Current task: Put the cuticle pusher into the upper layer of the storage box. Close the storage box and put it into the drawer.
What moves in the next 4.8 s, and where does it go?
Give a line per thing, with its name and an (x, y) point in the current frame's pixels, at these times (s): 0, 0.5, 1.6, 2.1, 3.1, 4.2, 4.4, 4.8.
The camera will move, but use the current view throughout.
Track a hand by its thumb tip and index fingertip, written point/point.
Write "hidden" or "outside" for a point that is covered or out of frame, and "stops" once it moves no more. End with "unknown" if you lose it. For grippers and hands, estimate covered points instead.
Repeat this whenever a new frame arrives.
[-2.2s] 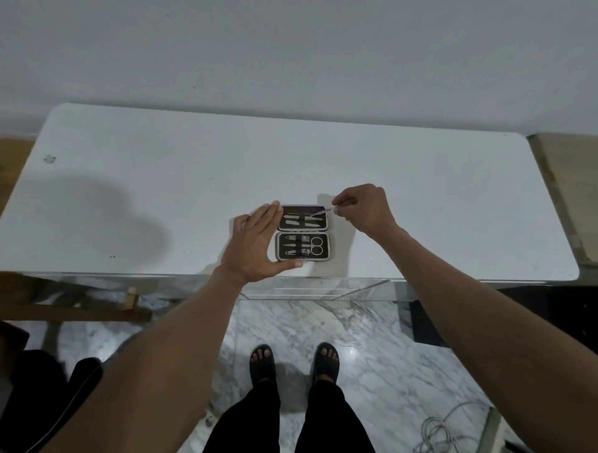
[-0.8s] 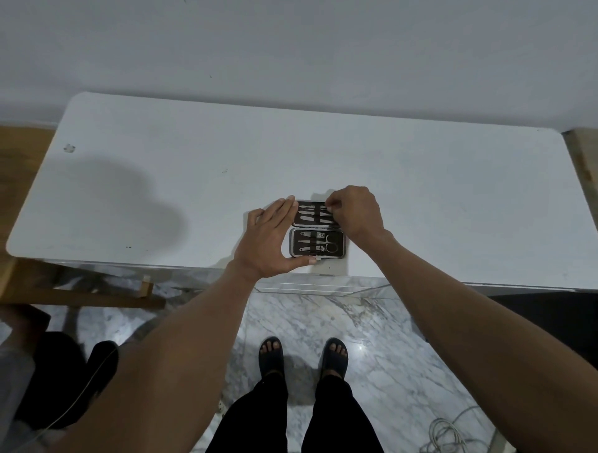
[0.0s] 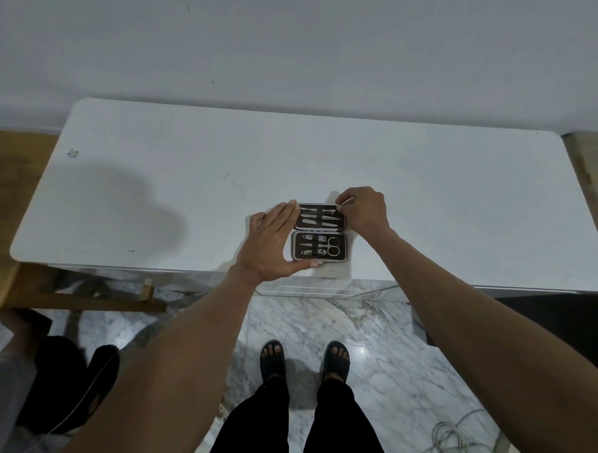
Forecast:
white drawer: (308, 285) (308, 285) (308, 285) (308, 285) (308, 285) (318, 285) (318, 291) (319, 316)
left hand: (318, 261)/(294, 206) (315, 256)/(294, 209) (313, 252)/(295, 212) (306, 244)/(307, 220) (295, 268)/(285, 238) (293, 305)/(274, 275) (291, 319)/(273, 287) (282, 369)/(269, 336)
right hand: (342, 208)/(337, 205) (344, 202)/(338, 200) (350, 246)/(345, 241) (334, 243)/(335, 226) (337, 257)/(349, 232) (355, 314)/(369, 279) (352, 325)/(368, 291) (359, 381)/(373, 347)

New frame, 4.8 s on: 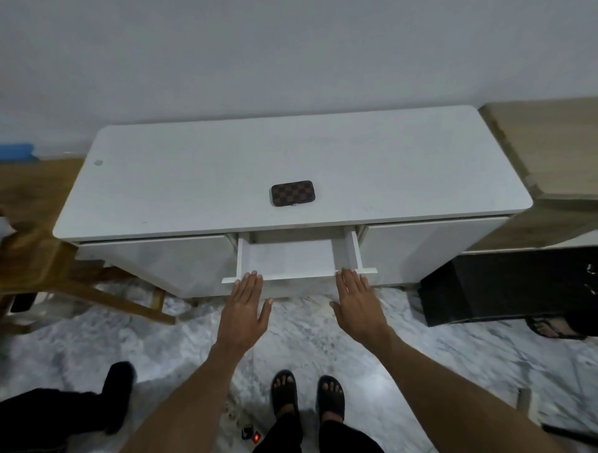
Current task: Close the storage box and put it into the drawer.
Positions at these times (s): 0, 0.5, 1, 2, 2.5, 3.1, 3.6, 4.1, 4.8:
brown checkered manicure storage box: (292, 193) (292, 193) (292, 193) (293, 200) (301, 237) (299, 254) (295, 265) (296, 261) (296, 269)
left hand: (268, 294)/(258, 278) (269, 308)/(260, 290) (259, 224)/(241, 204) (260, 212)/(238, 189) (261, 213)/(237, 189) (260, 212)/(236, 188) (260, 212)/(237, 187) (261, 213)/(238, 187) (271, 292)/(250, 262)
right hand: (335, 304)/(343, 276) (340, 312)/(344, 291) (309, 211)/(312, 193) (289, 212)/(293, 192) (297, 252)/(301, 225) (296, 268)/(301, 245) (297, 279)/(298, 250) (293, 265)/(302, 242) (322, 299)/(336, 268)

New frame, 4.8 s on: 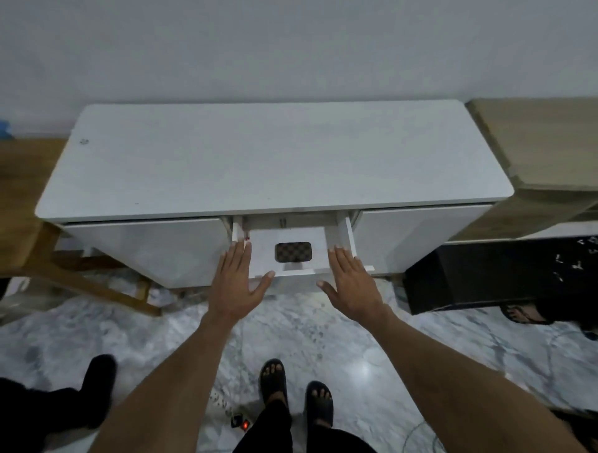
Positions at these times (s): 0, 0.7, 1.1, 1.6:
white drawer: (293, 251) (295, 249) (292, 235) (292, 228)
left hand: (270, 272)/(247, 243) (277, 297)/(251, 267) (274, 258)/(251, 232) (276, 243)/(251, 219)
right hand: (320, 279)/(333, 249) (323, 293)/(339, 263) (316, 255)/(333, 228) (310, 236)/(331, 213)

